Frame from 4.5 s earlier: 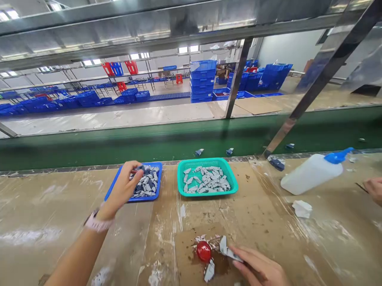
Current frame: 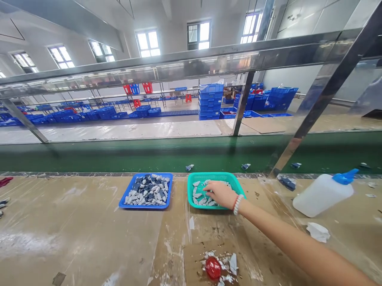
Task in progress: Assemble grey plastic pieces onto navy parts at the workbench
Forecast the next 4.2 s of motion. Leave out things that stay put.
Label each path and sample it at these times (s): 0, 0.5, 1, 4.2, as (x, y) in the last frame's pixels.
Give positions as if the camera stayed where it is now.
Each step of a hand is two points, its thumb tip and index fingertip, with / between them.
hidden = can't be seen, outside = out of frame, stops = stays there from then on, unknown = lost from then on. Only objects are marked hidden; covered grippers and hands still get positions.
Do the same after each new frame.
right hand: (207, 194)/(204, 195) (198, 195)/(198, 193) (238, 255)/(230, 249) unknown

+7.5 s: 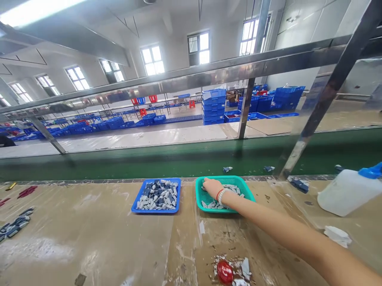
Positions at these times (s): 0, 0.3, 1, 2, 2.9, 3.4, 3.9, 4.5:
navy plastic part: hidden hidden (212, 160) (203, 274) (233, 278) hidden hidden hidden
grey plastic piece: hidden hidden hidden hidden hidden hidden (217, 183) (253, 222)

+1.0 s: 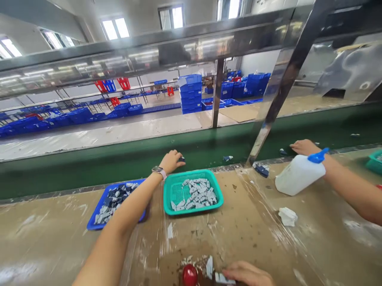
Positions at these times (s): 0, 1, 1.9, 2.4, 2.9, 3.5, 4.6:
navy plastic part: (181, 159) outside outside hidden hidden hidden hidden
navy plastic part: hidden hidden hidden hidden hidden (193, 166) outside
grey plastic piece: hidden hidden hidden hidden (184, 186) (214, 232) outside
left hand: (186, 160)/(183, 158) outside outside unknown

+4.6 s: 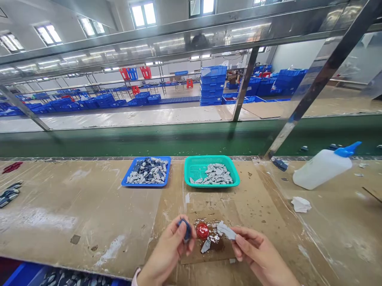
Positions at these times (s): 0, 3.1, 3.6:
grey plastic piece: hidden (244, 231) (216, 239)
left hand: (187, 223)/(190, 226) (233, 147)/(233, 143) (180, 232)/(176, 232)
right hand: (233, 236)/(223, 232) (243, 235)/(238, 232) (223, 248)/(216, 245)

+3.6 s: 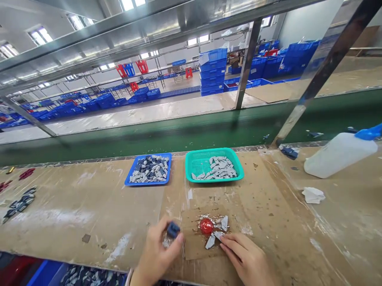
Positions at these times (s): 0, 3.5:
left hand: (181, 232)/(178, 231) (226, 129)/(221, 128)
right hand: (227, 245)/(219, 242) (267, 220)/(259, 216)

